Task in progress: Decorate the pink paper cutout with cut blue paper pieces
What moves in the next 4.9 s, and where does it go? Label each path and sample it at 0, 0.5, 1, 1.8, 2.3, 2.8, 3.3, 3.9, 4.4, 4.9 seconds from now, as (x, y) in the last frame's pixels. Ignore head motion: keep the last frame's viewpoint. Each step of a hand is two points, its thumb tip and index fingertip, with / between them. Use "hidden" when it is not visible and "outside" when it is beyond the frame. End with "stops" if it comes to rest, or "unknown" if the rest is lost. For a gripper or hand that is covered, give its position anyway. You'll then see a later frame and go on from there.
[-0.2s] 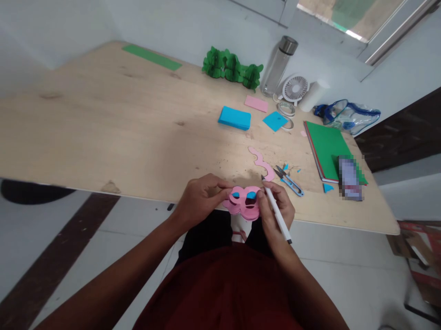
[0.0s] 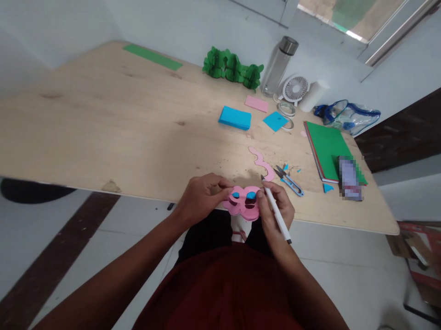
left hand: (232, 189)/(233, 195) (234, 190)/(233, 195) (231, 188)/(230, 191) (229, 191)/(241, 196) (231, 193)/(246, 192) (232, 186)/(240, 189) (233, 189)/(233, 195) (231, 190)/(230, 197) stops

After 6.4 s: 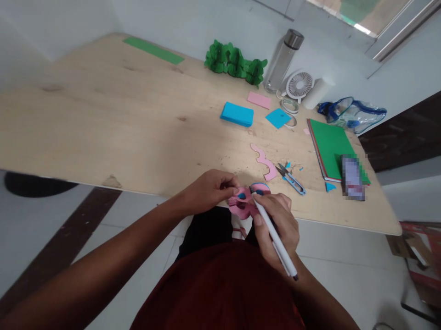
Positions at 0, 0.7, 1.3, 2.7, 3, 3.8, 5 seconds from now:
white marker pen: (274, 237) (290, 245) (274, 234) (287, 209) (286, 211) stops
left hand: (241, 190)/(236, 200) (237, 192)/(235, 201) (236, 192)/(236, 201) (236, 193)/(244, 193) (233, 196)/(243, 193) (231, 199)/(239, 193) (240, 190)/(254, 189)
right hand: (257, 216)/(252, 200) (265, 219)/(263, 219) (256, 213)/(253, 216) (267, 193)/(266, 183) stops

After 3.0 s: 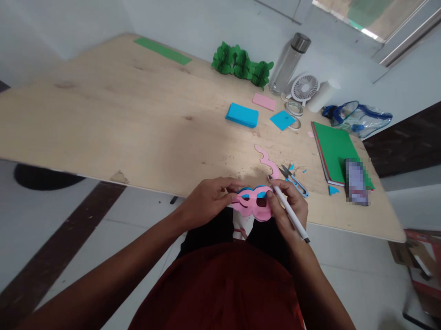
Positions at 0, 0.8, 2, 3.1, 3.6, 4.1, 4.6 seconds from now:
white marker pen: (289, 212) (290, 212) (287, 213) (286, 214) (286, 214) (286, 214) (287, 246)
left hand: (237, 195)/(247, 192) (235, 198)/(243, 193) (244, 189)/(257, 189) (246, 192)/(259, 194) (245, 192)/(255, 191) (244, 195)/(246, 201) (245, 196)/(246, 204)
right hand: (269, 194)/(270, 185) (269, 194)/(270, 185) (268, 195)/(267, 186) (268, 195)/(265, 187) (268, 195)/(265, 187) (267, 194)/(264, 187) (272, 222)/(267, 206)

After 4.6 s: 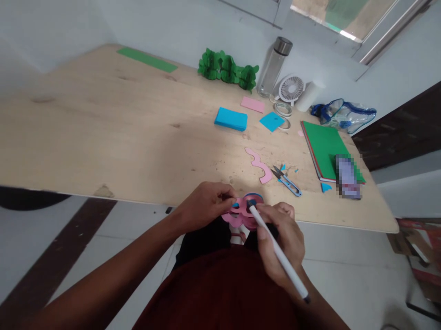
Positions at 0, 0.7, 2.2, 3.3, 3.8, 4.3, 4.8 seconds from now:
white marker pen: (277, 250) (261, 254) stops
right hand: (262, 226)/(255, 211) (245, 229)/(239, 223) stops

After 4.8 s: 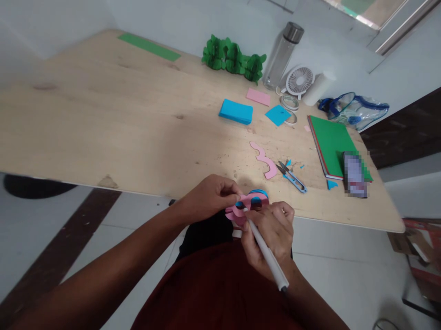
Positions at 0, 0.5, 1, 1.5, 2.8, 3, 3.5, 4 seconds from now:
white marker pen: (266, 251) (265, 251) (261, 253) (259, 247) (266, 262) (260, 258) (254, 251) (253, 251)
right hand: (249, 223)/(243, 218) (248, 222)/(243, 217) (244, 223)/(239, 220) (242, 223)/(236, 221) (248, 233)/(244, 229) (245, 228)/(240, 223) (241, 222)/(236, 217) (239, 221)/(234, 218)

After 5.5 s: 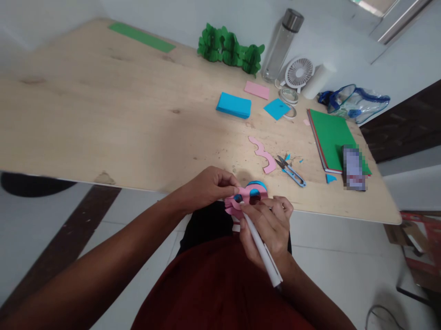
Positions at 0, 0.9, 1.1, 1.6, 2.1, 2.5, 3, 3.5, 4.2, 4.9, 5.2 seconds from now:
white marker pen: (261, 247) (256, 243) (256, 243) (256, 242) (256, 243) (256, 243) (257, 242) (260, 243) (264, 244) (270, 245) (302, 248)
right hand: (243, 219)/(239, 210) (240, 218)/(237, 212) (239, 218)/(235, 213) (239, 219)/(234, 214) (239, 218)/(235, 214) (240, 217)/(236, 213) (242, 217)/(237, 212) (245, 217)/(238, 211) (248, 217)/(243, 211) (252, 219)/(245, 215) (279, 220)/(271, 207)

